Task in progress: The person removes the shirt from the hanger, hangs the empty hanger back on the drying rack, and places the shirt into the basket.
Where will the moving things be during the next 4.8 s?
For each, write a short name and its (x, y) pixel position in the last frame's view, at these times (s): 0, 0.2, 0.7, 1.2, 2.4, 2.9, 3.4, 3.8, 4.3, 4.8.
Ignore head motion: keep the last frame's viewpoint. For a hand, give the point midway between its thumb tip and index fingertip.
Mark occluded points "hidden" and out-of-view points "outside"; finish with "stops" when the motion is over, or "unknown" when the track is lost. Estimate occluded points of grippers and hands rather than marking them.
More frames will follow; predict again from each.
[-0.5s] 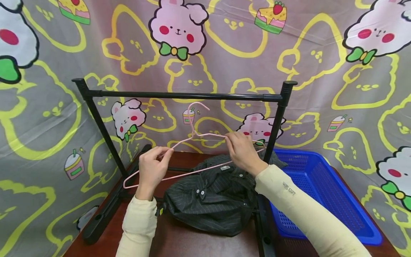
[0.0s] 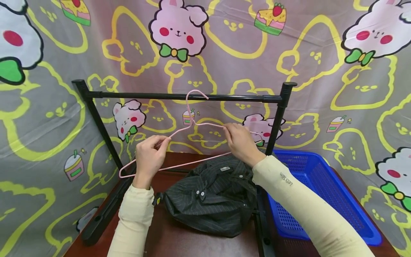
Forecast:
pink clothes hanger: (193, 137) (193, 135) (194, 135) (193, 136) (186, 135) (186, 135) (180, 135) stops
left hand: (169, 139) (168, 136) (169, 136) (169, 138) (165, 138) (167, 137) (160, 136) (163, 136) (163, 134) (178, 141)
right hand: (223, 129) (222, 126) (221, 127) (220, 128) (214, 124) (213, 124) (207, 127) (207, 126) (209, 127) (217, 138)

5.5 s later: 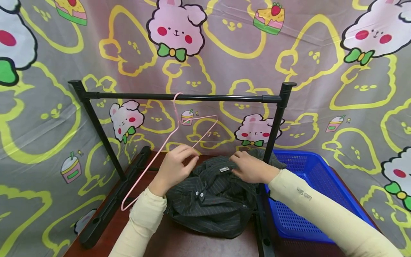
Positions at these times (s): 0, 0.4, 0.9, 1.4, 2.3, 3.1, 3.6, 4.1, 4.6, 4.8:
dark gray pinstriped shirt: (215, 198) (215, 198) (215, 198) (218, 198) (219, 198) (219, 196) (220, 197) (221, 199) (227, 194) (231, 192)
left hand: (199, 158) (211, 171) (215, 187) (212, 198) (211, 197) (202, 180) (212, 183) (213, 185) (211, 181) (221, 176)
right hand: (230, 167) (237, 179) (244, 192) (243, 190) (243, 185) (239, 185) (239, 191) (250, 192) (270, 167) (283, 167)

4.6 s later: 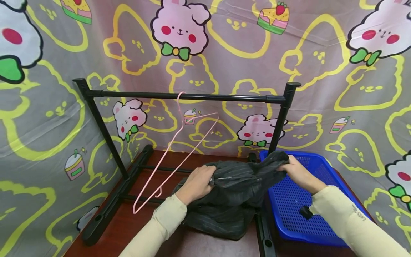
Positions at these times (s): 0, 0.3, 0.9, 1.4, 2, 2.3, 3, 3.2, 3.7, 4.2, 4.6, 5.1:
dark gray pinstriped shirt: (229, 194) (233, 192) (236, 195) (235, 196) (234, 197) stops
left hand: (213, 180) (223, 176) (232, 180) (231, 179) (232, 179) (232, 178) (236, 181) (239, 184) (242, 187) (229, 194) (219, 199) (217, 196)
right hand: (273, 167) (286, 168) (288, 178) (284, 173) (270, 186) (261, 190) (252, 186) (249, 185) (256, 183) (259, 182) stops

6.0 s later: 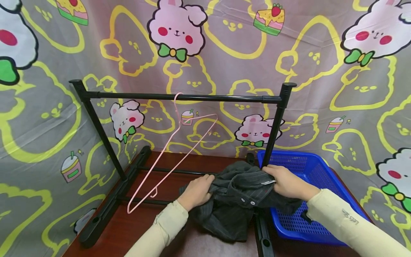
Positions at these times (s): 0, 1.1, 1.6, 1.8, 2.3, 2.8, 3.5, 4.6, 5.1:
dark gray pinstriped shirt: (238, 197) (247, 193) (249, 194) (249, 194) (247, 195) (244, 196) (243, 200) (247, 196) (249, 196)
left hand: (213, 186) (226, 177) (229, 181) (229, 180) (229, 179) (229, 180) (235, 183) (229, 192) (235, 209)
right hand: (264, 179) (275, 182) unknown

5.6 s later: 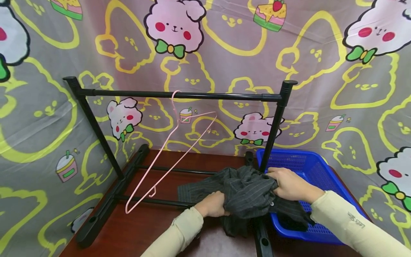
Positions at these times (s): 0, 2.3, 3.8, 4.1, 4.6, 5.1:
dark gray pinstriped shirt: (249, 195) (266, 190) (258, 197) stops
left hand: (229, 210) (246, 182) (252, 189) (252, 192) (228, 189) (206, 190)

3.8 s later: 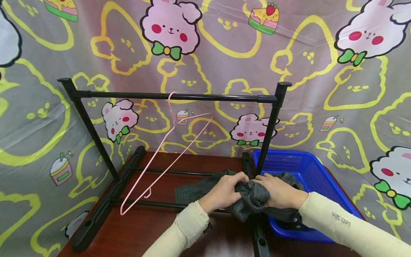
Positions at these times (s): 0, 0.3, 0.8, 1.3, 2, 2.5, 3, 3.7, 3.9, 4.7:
dark gray pinstriped shirt: (255, 196) (255, 197) (253, 196) (256, 194) (257, 194) (256, 194) (256, 195) (260, 194) (262, 195) (265, 196)
left hand: (249, 188) (249, 192) (225, 189) (203, 191) (198, 198) (197, 198) (207, 182) (242, 184) (250, 192) (249, 191)
right hand: (250, 196) (255, 198) (258, 195) (262, 191) (263, 191) (263, 192) (264, 193) (260, 191) (259, 190) (254, 191)

